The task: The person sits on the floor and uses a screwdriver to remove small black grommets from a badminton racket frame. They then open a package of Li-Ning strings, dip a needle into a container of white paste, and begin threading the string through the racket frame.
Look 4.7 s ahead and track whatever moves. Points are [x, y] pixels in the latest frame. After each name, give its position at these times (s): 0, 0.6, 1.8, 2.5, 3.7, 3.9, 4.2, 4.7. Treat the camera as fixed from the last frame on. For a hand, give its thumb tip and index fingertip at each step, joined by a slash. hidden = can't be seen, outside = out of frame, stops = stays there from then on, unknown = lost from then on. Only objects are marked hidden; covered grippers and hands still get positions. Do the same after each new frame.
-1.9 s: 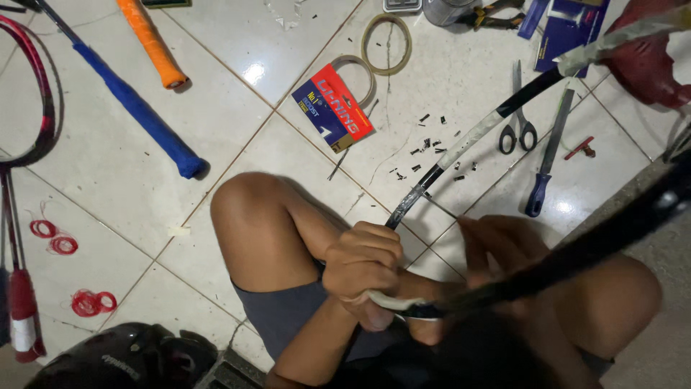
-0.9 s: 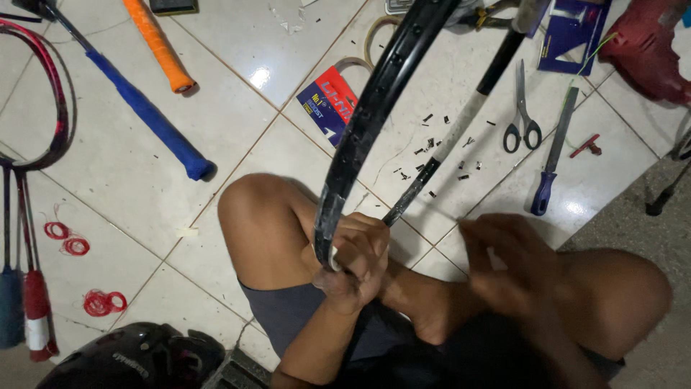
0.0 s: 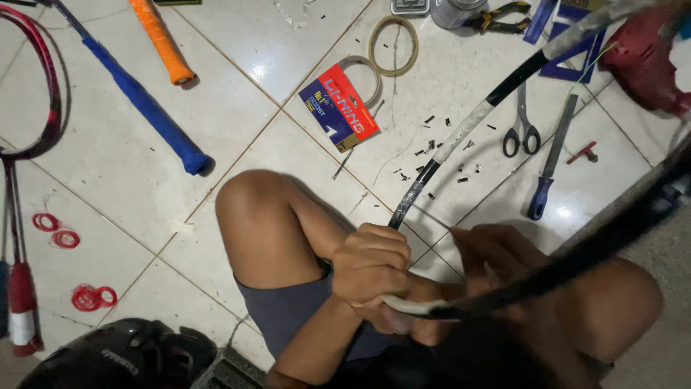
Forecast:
black and white badminton racket frame: [466, 128] [469, 147] [465, 140] [464, 141] [473, 138] [474, 144] [464, 131] [452, 124]
thin metal screwdriver tool: [436, 219] [453, 212] [436, 223] [447, 209] [450, 213] [451, 214] [444, 214] [438, 218]
left hand: [384, 294]/[408, 287] [471, 364]/[440, 307] [436, 361]/[423, 308] [425, 311]/[423, 307] [379, 305]/[391, 295] [352, 292]/[380, 285] [305, 251]/[348, 269] [288, 234]/[336, 257]
right hand: [458, 246]/[459, 233] [490, 224]/[474, 221] [475, 287]/[464, 235] [476, 254]/[473, 225] [469, 290]/[479, 231] [473, 230]/[468, 222] [470, 232]/[466, 226] [465, 230]/[463, 231]

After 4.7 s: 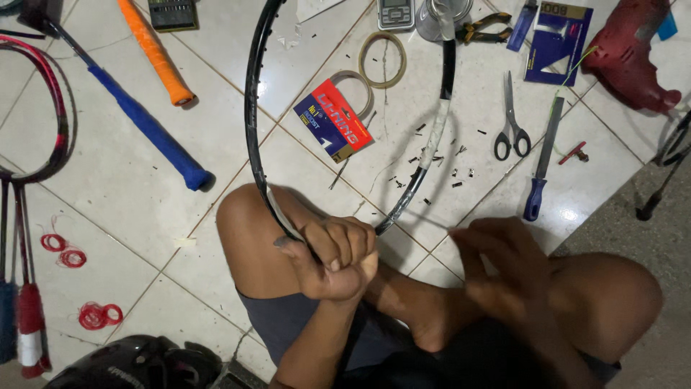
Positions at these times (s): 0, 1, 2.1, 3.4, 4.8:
black and white badminton racket frame: [437, 132] [354, 119] [420, 136] [352, 132] [407, 129]
thin metal screwdriver tool: [432, 223] [528, 144] [384, 141] [344, 139] [419, 208]
left hand: [285, 242]/[332, 264] [318, 244]/[318, 252] [385, 212]/[382, 230] [357, 268]/[361, 265] [325, 285]/[351, 282]
right hand: [459, 233]/[457, 234] [539, 162]/[533, 153] [399, 149]/[390, 145] [375, 142]/[355, 138] [451, 227]/[441, 218]

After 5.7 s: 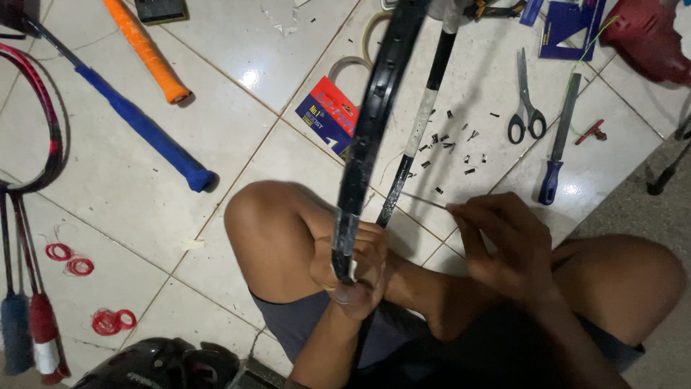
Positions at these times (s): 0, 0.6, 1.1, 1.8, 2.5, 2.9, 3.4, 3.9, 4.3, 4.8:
black and white badminton racket frame: [421, 122] [428, 128] [435, 133] [446, 145] [452, 149] [451, 146] [453, 143] [443, 132] stops
thin metal screwdriver tool: [430, 203] [435, 219] [439, 207] [424, 225] [437, 211] [431, 221] [438, 219] [444, 204] [432, 224] [442, 212]
left hand: [354, 297]/[380, 288] [362, 296]/[369, 285] [380, 307]/[394, 291] [461, 353]/[423, 303] [457, 351]/[422, 301] [386, 304]/[408, 286] [314, 268]/[358, 286] [285, 209]/[325, 242] [281, 198]/[315, 233] [282, 204]/[319, 239]
right hand: [459, 214]/[446, 209] [453, 223]/[447, 220] [467, 229]/[454, 214] [449, 248]/[444, 228] [482, 251]/[454, 222] [474, 241]/[452, 227] [464, 242]/[455, 221] [469, 228]/[463, 210] [462, 253]/[455, 224] [466, 246]/[458, 220]

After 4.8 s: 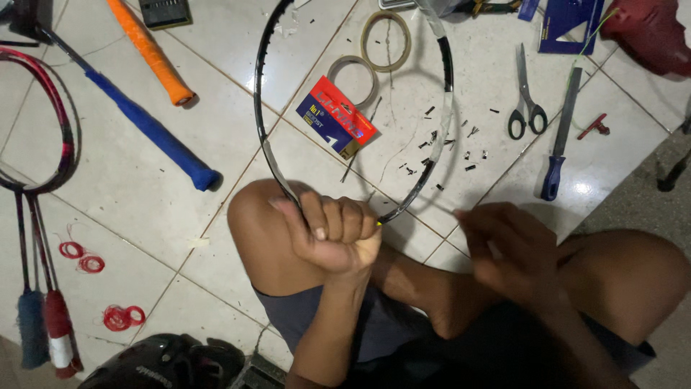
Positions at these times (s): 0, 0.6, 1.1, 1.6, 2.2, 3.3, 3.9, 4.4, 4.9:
black and white badminton racket frame: [443, 128] [431, 125] [430, 125] [425, 125] [439, 135] [457, 147] [452, 145] [454, 142] [449, 137]
left hand: [282, 200]/[318, 234] [342, 257]/[368, 269] [347, 272]/[376, 280] [380, 282]/[393, 278] [448, 339]/[422, 293] [478, 341]/[439, 295] [469, 340]/[426, 298] [415, 314]/[423, 292] [376, 302]/[401, 285]
right hand: [464, 241]/[456, 215] [478, 214]/[461, 207] [463, 229]/[453, 224] [481, 224]/[462, 215] [475, 238]/[464, 217] [477, 258]/[460, 220] [473, 275]/[463, 219] [478, 228]/[463, 210] [483, 258]/[461, 215]

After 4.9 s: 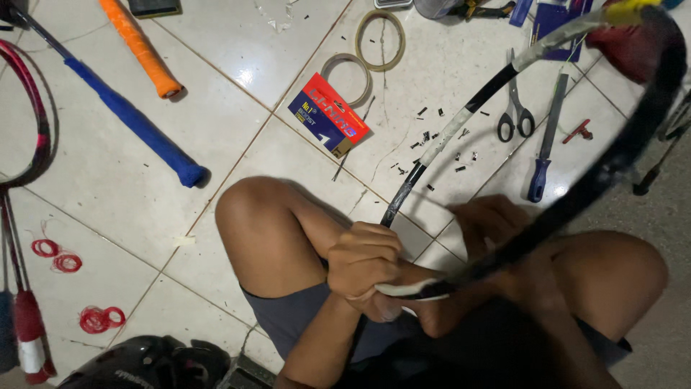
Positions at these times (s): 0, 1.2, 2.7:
black and white badminton racket frame: [445, 135] [424, 125] [433, 128]
thin metal screwdriver tool: [434, 202] [429, 204] [422, 219]
left hand: [372, 299]/[394, 283] [313, 270]/[358, 279] [389, 295]/[402, 284]
right hand: [473, 256]/[451, 214] [454, 226]/[445, 210] [468, 247]/[455, 213]

